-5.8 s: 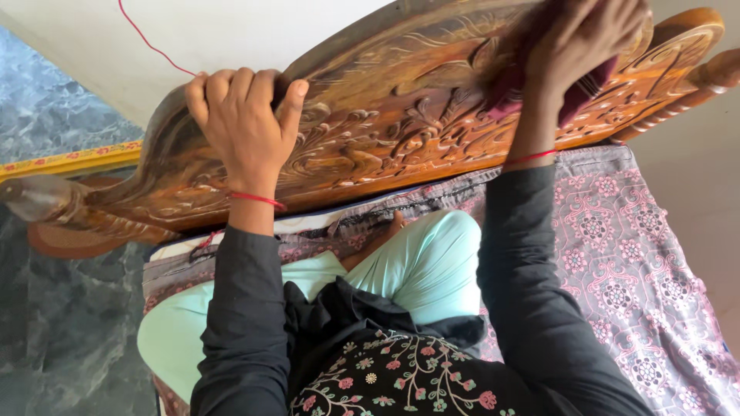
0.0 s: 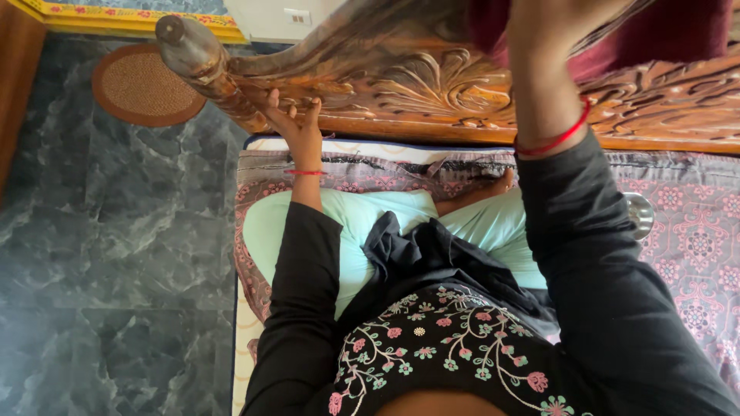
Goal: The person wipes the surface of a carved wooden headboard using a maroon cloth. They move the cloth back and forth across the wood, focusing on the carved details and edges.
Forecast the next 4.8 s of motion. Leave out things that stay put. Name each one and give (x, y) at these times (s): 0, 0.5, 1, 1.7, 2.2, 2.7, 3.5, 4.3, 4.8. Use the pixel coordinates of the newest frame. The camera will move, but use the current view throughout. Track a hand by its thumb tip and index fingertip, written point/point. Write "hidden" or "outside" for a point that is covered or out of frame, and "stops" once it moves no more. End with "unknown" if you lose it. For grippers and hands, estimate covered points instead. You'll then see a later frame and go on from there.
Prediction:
maroon cloth: hidden hidden hidden (331, 118) (390, 119) (321, 123) (447, 122) (430, 126) (433, 121)
left hand: (317, 101)/(279, 92) (290, 91)/(271, 88) (240, 106)/(252, 91) (213, 126)/(217, 117) (211, 113)/(212, 112) (216, 126)/(218, 123) (244, 110)/(258, 108) (250, 115)/(260, 115) unknown

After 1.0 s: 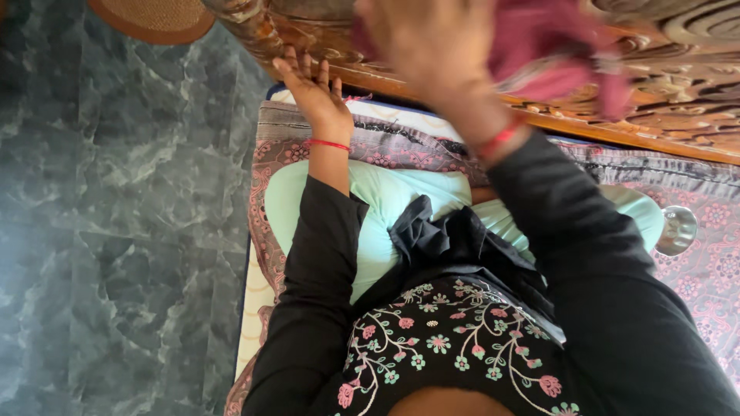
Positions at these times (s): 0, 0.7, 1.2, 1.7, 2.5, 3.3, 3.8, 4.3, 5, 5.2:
maroon cloth: hidden (374, 94) (440, 107) (362, 98) (499, 120) (480, 122) (487, 118) (488, 116) (423, 113) (428, 115)
left hand: (278, 66)/(292, 48) (243, 82)/(247, 70) (244, 68)/(243, 64) (246, 81)/(247, 76) (277, 65)/(291, 64) (280, 69)/(291, 71) unknown

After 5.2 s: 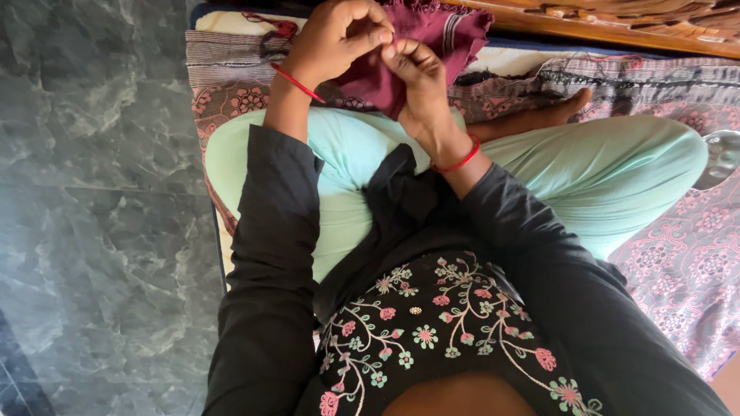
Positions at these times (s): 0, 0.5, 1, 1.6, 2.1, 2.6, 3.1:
maroon cloth: (410, 49) (418, 47) (413, 47) (423, 46) (404, 47) (392, 52) (364, 45)
left hand: (386, 34)/(383, 32) (383, 45)/(372, 50) (380, 43)/(365, 56) (373, 62)/(355, 42) (369, 50)/(350, 62) (352, 40)/(332, 32) outside/(300, 4)
right hand: (390, 51)/(389, 50) (411, 4)/(402, 0) (410, 1)/(401, 7) (508, 12)/(506, 6) (466, 8)/(466, 12) (382, 4)/(381, 9) outside

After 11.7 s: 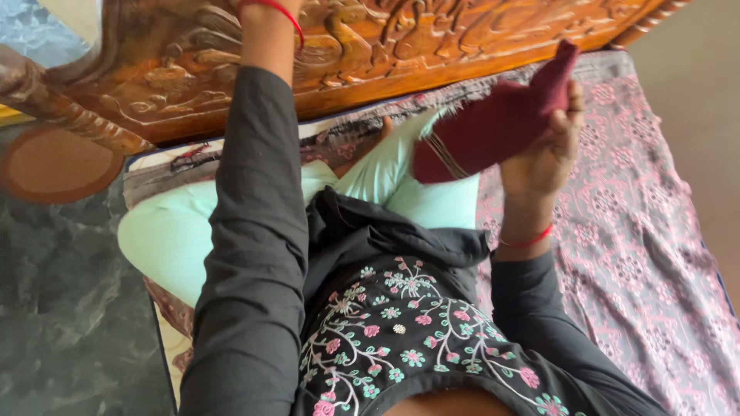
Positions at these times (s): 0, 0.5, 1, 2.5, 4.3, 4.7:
maroon cloth: (499, 125) (625, 148) outside outside outside outside
right hand: (556, 121)/(571, 84) (673, 183)/outside outside outside outside outside

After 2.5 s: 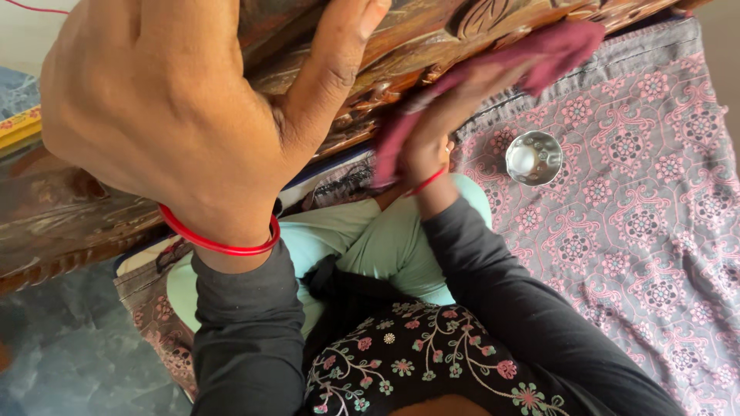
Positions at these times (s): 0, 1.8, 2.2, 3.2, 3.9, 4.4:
maroon cloth: (491, 79) (452, 100) (443, 104) (454, 93) (426, 107) (422, 111)
left hand: (327, 42)/(237, 2) (311, 61)/(236, 19) (294, 88)/(219, 37) (293, 95)/(216, 41) (312, 86)/(237, 35) (303, 116)/(225, 68)
right hand: (486, 65)/(528, 45) (433, 84)/(448, 85) (437, 85)/(448, 91) (460, 77)/(470, 75) (388, 98)/(397, 101) (388, 111)/(391, 120)

